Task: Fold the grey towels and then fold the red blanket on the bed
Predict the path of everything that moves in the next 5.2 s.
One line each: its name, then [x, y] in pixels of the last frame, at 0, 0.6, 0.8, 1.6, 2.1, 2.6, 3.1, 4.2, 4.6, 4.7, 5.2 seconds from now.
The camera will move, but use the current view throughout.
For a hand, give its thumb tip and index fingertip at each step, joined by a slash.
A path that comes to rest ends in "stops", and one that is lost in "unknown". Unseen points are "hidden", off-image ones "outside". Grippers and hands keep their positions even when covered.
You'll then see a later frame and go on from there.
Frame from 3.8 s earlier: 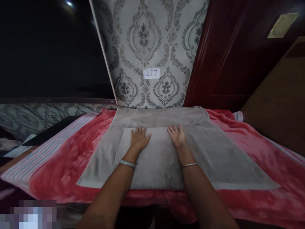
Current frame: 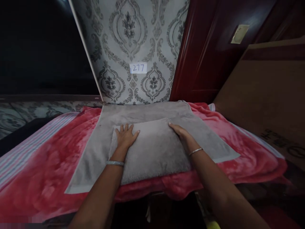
left hand: [138, 131]/[132, 126] [138, 131]/[132, 126] [138, 131]/[132, 126] [167, 135]/[162, 125] [168, 138]/[163, 128] [129, 135]/[125, 129] unknown
right hand: [167, 123]/[167, 127] [169, 131]/[169, 134] [172, 130]/[169, 135] [172, 132]/[170, 136] [171, 133]/[168, 136] [172, 134]/[170, 136] [172, 133]/[169, 135] [174, 139]/[173, 142] stops

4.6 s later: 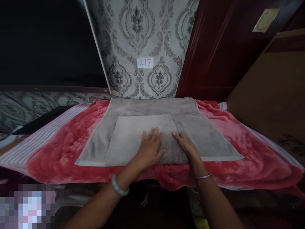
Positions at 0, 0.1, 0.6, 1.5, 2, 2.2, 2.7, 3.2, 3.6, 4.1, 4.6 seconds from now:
left hand: [162, 151]/[161, 136] [173, 157]/[171, 139] [157, 165]/[153, 145] [144, 128]/[141, 120] [144, 127]/[141, 120] [144, 127]/[141, 120] [131, 124]/[126, 120] [161, 122]/[160, 116] [153, 122]/[151, 117] [124, 127]/[121, 120] [123, 129]/[122, 127]
right hand: [173, 133]/[170, 135] [173, 134]/[170, 135] [173, 135]/[171, 136] [172, 132]/[169, 135] [168, 115]/[167, 119] [167, 117]/[167, 120] [168, 118]/[169, 121] [169, 118]/[169, 121] [169, 118]/[169, 121] [169, 118]/[169, 122] [170, 133]/[170, 135]

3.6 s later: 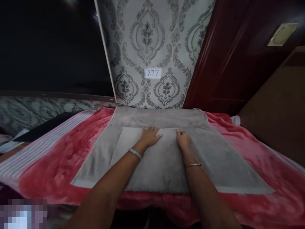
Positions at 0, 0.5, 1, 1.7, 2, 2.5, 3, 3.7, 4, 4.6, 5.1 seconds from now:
small folded grey towel: [151, 156] [150, 158] [151, 159] [145, 156] [145, 153] stops
left hand: [161, 135]/[158, 129] [128, 138]/[125, 131] [128, 142]/[127, 140] [117, 147]/[114, 142] [136, 139]/[134, 128] [161, 147]/[160, 136] [170, 144]/[173, 136] [169, 132]/[167, 126] [169, 131]/[167, 126] [179, 164]/[184, 156] [172, 132]/[169, 126]
right hand: [178, 131]/[177, 134] [178, 131]/[177, 135] [180, 149]/[179, 151] [175, 147]/[173, 146] [178, 155]/[175, 147] [173, 160]/[177, 146] [165, 165]/[168, 151] [165, 165]/[167, 152] [169, 164]/[169, 154] [182, 182]/[175, 173] [181, 182]/[175, 173]

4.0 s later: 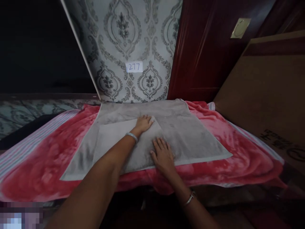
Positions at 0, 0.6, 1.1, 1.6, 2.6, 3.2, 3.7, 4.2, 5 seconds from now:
small folded grey towel: [129, 143] [129, 143] [129, 143] [129, 143] [129, 143] [129, 143] [129, 148] stops
left hand: [153, 121]/[152, 117] [161, 149]/[167, 141] [156, 123]/[154, 118] [156, 137]/[157, 129] [137, 123]/[136, 121] [146, 156]/[146, 142] [104, 143]/[101, 134] [101, 145]/[103, 142] [104, 147]/[103, 143]
right hand: [153, 150]/[153, 141] [164, 162]/[158, 156] [164, 163]/[158, 156] [164, 161]/[159, 155] [158, 157]/[153, 156] [148, 144]/[144, 137] [151, 142]/[148, 135] [158, 131]/[158, 131] [158, 137]/[160, 139]

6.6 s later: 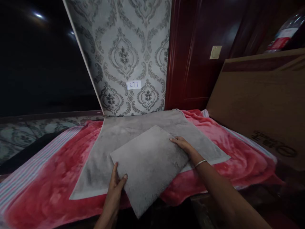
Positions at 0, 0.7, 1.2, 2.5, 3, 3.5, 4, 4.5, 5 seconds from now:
small folded grey towel: [149, 161] [149, 162] [149, 159] [147, 159] [165, 142] [302, 196] hidden hidden hidden
left hand: [126, 172]/[116, 162] [123, 171]/[116, 167] [128, 167]/[127, 165] unknown

